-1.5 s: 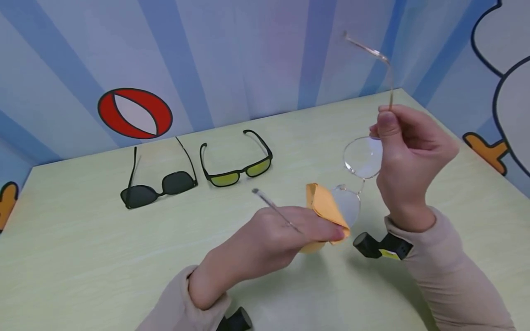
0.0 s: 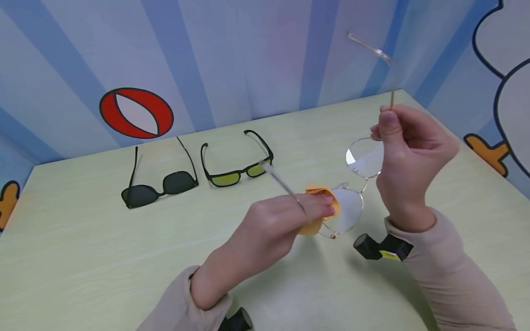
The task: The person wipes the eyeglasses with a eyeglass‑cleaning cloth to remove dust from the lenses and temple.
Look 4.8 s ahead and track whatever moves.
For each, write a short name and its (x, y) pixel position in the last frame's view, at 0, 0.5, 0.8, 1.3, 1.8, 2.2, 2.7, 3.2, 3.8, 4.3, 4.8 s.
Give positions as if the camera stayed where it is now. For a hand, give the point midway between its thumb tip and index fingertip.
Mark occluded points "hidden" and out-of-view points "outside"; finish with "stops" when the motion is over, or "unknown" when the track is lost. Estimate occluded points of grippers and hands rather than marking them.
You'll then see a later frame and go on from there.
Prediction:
clear wire-frame eyeglasses: (364, 185) (364, 186) (364, 181) (338, 197) (346, 189) (356, 182) (342, 173) (335, 149) (330, 147) (329, 149) (323, 154)
orange cleaning cloth: (319, 208) (308, 219) (304, 223) (301, 224) (302, 220) (300, 222) (295, 213) (274, 192) (266, 187) (256, 179) (240, 171)
left hand: (318, 210) (311, 196) (305, 188) (309, 190) (308, 190) (307, 191) (295, 185) (268, 168) (261, 163) (250, 158) (234, 147)
right hand: (372, 115) (372, 115) (378, 112) (347, 130) (360, 123) (375, 116) (352, 119) (346, 123) (348, 139) (347, 144) (344, 145)

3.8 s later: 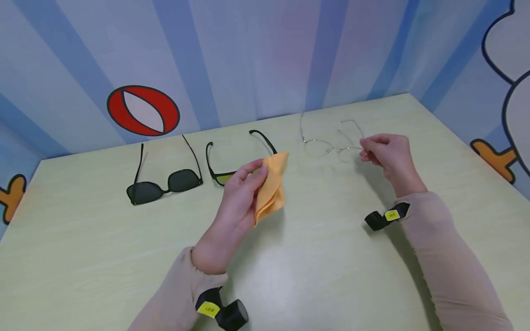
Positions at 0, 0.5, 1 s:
orange cleaning cloth: (271, 188) (261, 179) (245, 170)
left hand: (266, 163) (255, 157) (239, 147)

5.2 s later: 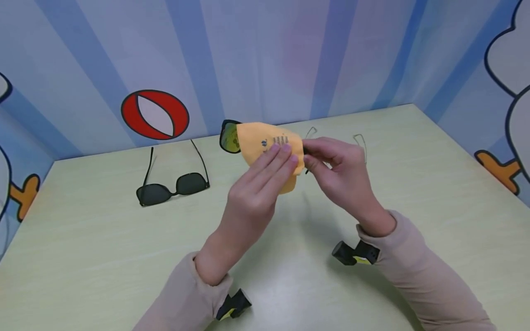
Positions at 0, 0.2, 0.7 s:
orange cleaning cloth: (272, 152) (276, 151) (261, 144)
black sunglasses with yellow mirrored lenses: (261, 145) (263, 143) (276, 132)
left hand: (287, 167) (291, 170) (278, 161)
right hand: (293, 153) (297, 151) (309, 144)

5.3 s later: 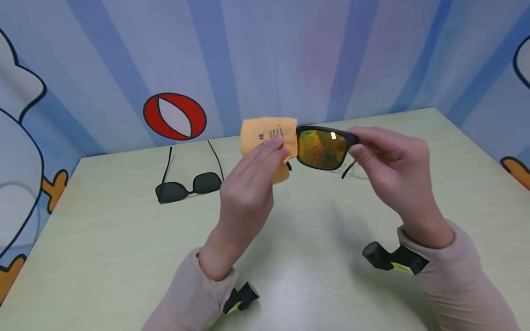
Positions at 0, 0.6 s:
left hand: (280, 158) (262, 145)

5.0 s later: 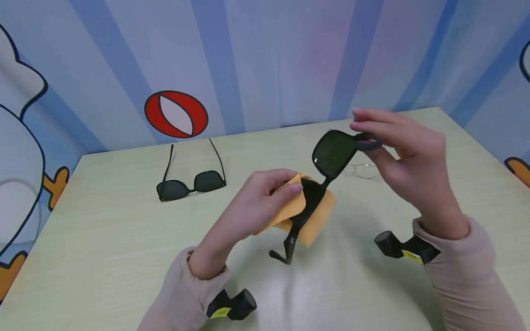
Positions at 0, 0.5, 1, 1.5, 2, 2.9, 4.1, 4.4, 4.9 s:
orange cleaning cloth: (298, 208) (291, 182) (314, 176) (318, 177) (318, 182) (314, 183) (311, 179) (314, 184) (307, 193)
black sunglasses with yellow mirrored lenses: (324, 184) (320, 207) (312, 215) (310, 218) (320, 221) (331, 225) (317, 224) (325, 220) (330, 206)
left hand: (301, 186) (293, 170) (313, 193) (309, 191) (311, 202) (314, 199) (312, 195) (316, 206) (304, 193)
right hand: (348, 141) (336, 161) (326, 168) (325, 167) (321, 165) (309, 168) (310, 167) (318, 162) (325, 154)

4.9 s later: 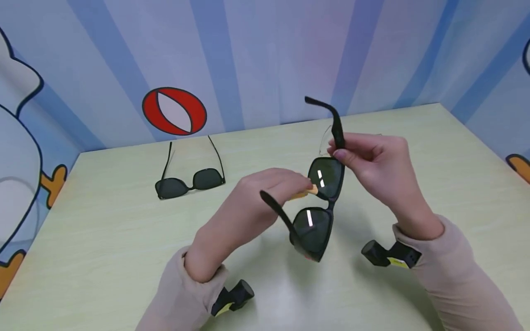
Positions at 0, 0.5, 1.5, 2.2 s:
orange cleaning cloth: (306, 192) (322, 198) (332, 203) (320, 198)
black sunglasses with yellow mirrored lenses: (330, 205) (344, 189) (352, 191) (352, 184)
left hand: (303, 192) (318, 221) (331, 223) (318, 214)
right hand: (325, 152) (349, 134) (347, 135) (359, 130)

